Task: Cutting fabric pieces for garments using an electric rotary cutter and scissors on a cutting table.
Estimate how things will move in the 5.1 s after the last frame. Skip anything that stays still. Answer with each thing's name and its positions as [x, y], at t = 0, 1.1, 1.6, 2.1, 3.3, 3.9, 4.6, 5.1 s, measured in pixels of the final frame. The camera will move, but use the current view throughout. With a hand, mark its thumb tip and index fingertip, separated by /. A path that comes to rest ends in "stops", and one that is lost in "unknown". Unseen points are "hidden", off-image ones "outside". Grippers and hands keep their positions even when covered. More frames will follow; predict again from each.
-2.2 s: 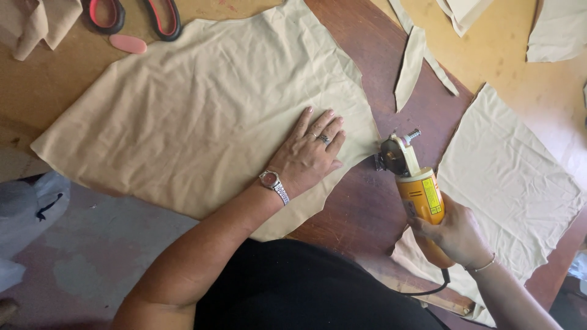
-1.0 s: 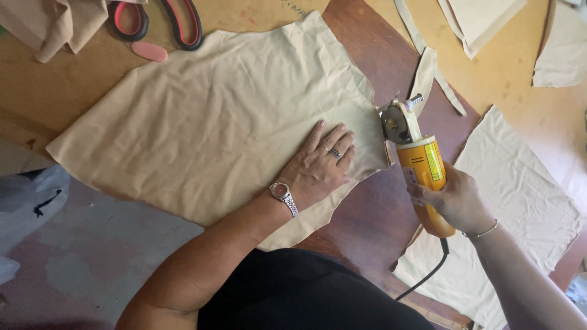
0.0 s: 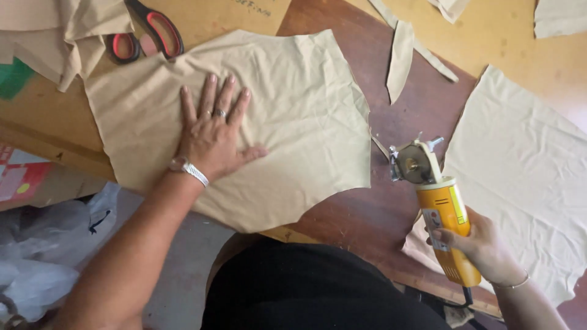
yellow electric rotary cutter: [440, 209] [412, 206] [408, 200] [398, 186] [382, 130] [498, 185] [515, 197] [499, 207]
beige fabric panel with deep neckline: [238, 128] [225, 125] [225, 125] [225, 125] [225, 125] [227, 124] [236, 124] [247, 143]
left hand: [265, 148]/[246, 89] [328, 168]/[330, 109] [329, 169]/[329, 106] [327, 166]/[327, 106] [323, 166]/[324, 104] [305, 142]/[289, 95] [258, 129]/[220, 87] [270, 153]/[234, 109]
right hand: [435, 232]/[438, 224] [400, 228]/[413, 214] [397, 222]/[410, 211] [383, 210]/[392, 201] [351, 137]/[366, 141] [483, 199]/[480, 192] [488, 215]/[532, 210] [375, 172]/[377, 139]

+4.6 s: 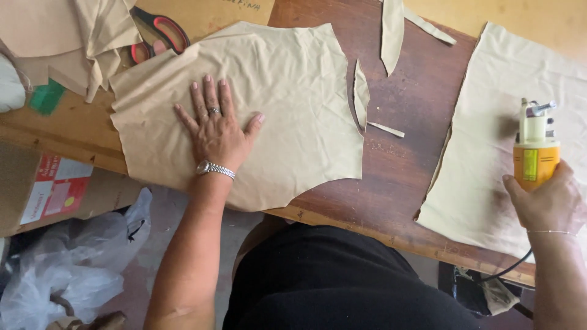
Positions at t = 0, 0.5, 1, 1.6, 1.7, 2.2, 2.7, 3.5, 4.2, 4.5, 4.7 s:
yellow electric rotary cutter: [537, 156] [513, 173] stops
beige fabric panel with deep neckline: [243, 117] [255, 134] [347, 127] [327, 80] [324, 81] [301, 105] stops
black and red handled scissors: [151, 32] [151, 32] [151, 32] [151, 32] [151, 32] [164, 39] outside outside [364, 280] [333, 274] [329, 270]
crescent-shaped beige fabric scrap: [360, 95] [366, 95] [480, 78] hidden hidden hidden hidden hidden hidden hidden hidden
left hand: [261, 115]/[222, 81] [274, 137]/[236, 99] [361, 144]/[363, 91] [312, 78]/[295, 29] [297, 74]/[288, 27] [176, 53]/[176, 27] [154, 2]/outside [271, 149]/[271, 102] [297, 182]/[303, 182] [302, 182]/[301, 181] [302, 178]/[301, 183]
right hand: [507, 177]/[555, 166] [379, 144]/[375, 111] [397, 164]/[397, 135] [336, 186]/[348, 141] [331, 186]/[344, 144] [338, 215]/[352, 199] [322, 248]/[318, 231] outside [343, 308]/[354, 272] [321, 300]/[321, 285] [318, 297]/[323, 293]

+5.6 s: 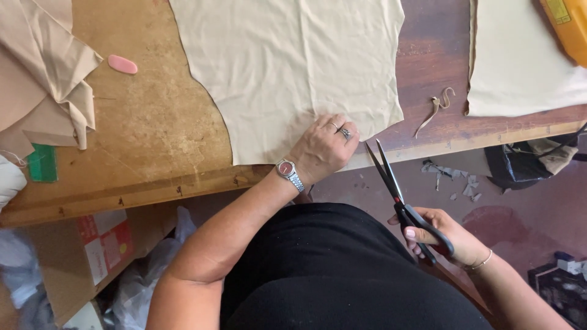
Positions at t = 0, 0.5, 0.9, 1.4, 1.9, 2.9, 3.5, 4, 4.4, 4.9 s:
black and red handled scissors: [401, 205] [394, 196] [392, 191] [383, 179] [381, 175] [381, 176] [376, 161] [385, 162] [391, 154] [391, 139]
left hand: [348, 132]/[345, 137] [342, 142]/[344, 141] [349, 135]/[348, 139] [352, 135]/[350, 140] [355, 135]/[350, 141] [353, 135]/[350, 140] [347, 135]/[347, 137] [341, 135]/[342, 139] [340, 133]/[340, 134] [336, 134]/[338, 135]
right hand: [402, 231]/[397, 231] [394, 221]/[392, 222] [391, 216]/[387, 216] [380, 205]/[378, 202] [377, 200]/[382, 201] [374, 204]/[381, 204] [373, 190]/[385, 193] [386, 192]/[399, 191] [392, 184]/[401, 180] [402, 163]/[416, 164]

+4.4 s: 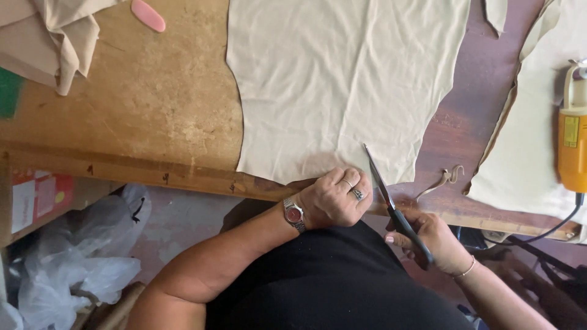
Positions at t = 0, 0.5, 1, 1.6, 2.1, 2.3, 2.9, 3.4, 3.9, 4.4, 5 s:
black and red handled scissors: [393, 209] [403, 198] [404, 186] [411, 177] [411, 163] [413, 159] [414, 149] [406, 135] [415, 117] [405, 105] [390, 102]
right hand: [385, 238]/[391, 234] [405, 227]/[414, 228] [404, 217]/[426, 217] [416, 207]/[418, 198] [417, 193]/[423, 185] [422, 190]/[423, 180] [427, 179]/[425, 167] [424, 165]/[419, 154] [435, 146]/[429, 131] [431, 129]/[413, 114] [421, 122]/[408, 107]

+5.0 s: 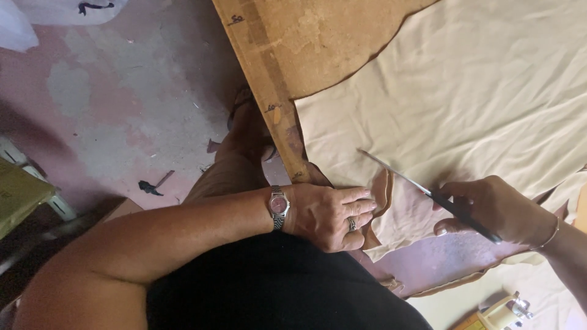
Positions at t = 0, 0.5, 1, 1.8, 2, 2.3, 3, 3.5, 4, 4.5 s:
black and red handled scissors: [432, 195] [435, 180] [433, 167] [432, 144] [427, 142] [421, 140] [411, 140] [397, 156] [389, 195] [354, 213]
rounded beige neckline offcut: hidden hidden [350, 175] [349, 174] [347, 176] [345, 176] [347, 177] [348, 184] [365, 191] hidden
left hand: [362, 226]/[355, 229] [358, 224]/[354, 231] [360, 224]/[354, 231] [358, 231]/[359, 231] [360, 233]/[360, 231] [360, 235]/[356, 231] [363, 233]/[358, 232] [360, 241]/[360, 238] [355, 231]/[355, 232] [347, 256]/[356, 257]
right hand: [436, 233]/[437, 213] [449, 221]/[443, 193] [453, 208]/[443, 173] [462, 182]/[438, 135] [459, 179]/[436, 133] [451, 178]/[434, 137] [446, 180]/[424, 131] [438, 213]/[404, 152] [397, 248]/[393, 183] [357, 267]/[369, 206]

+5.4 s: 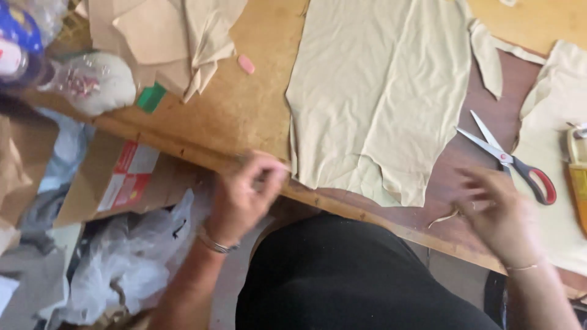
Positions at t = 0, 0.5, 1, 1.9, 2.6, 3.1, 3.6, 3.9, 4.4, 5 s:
beige fabric panel with deep neckline: [378, 92] [378, 92] [378, 92] [371, 85] [399, 40] outside [331, 292] [324, 266] [330, 263] [318, 238]
left hand: [286, 173]/[284, 176] [304, 170]/[304, 164] [311, 160]/[306, 161] [308, 177]/[299, 164] [260, 65]/[264, 57] outside [277, 304]/[296, 271] [280, 226]/[276, 236] [275, 275]/[296, 255] [295, 245]/[298, 235]
right hand: [449, 202]/[459, 166] [528, 329]/outside [548, 266]/[536, 251] [402, 182]/[408, 182] [548, 166]/[556, 143] outside [406, 284]/[404, 277] [401, 283]/[401, 277] [396, 271]/[394, 263] [392, 257]/[390, 248]

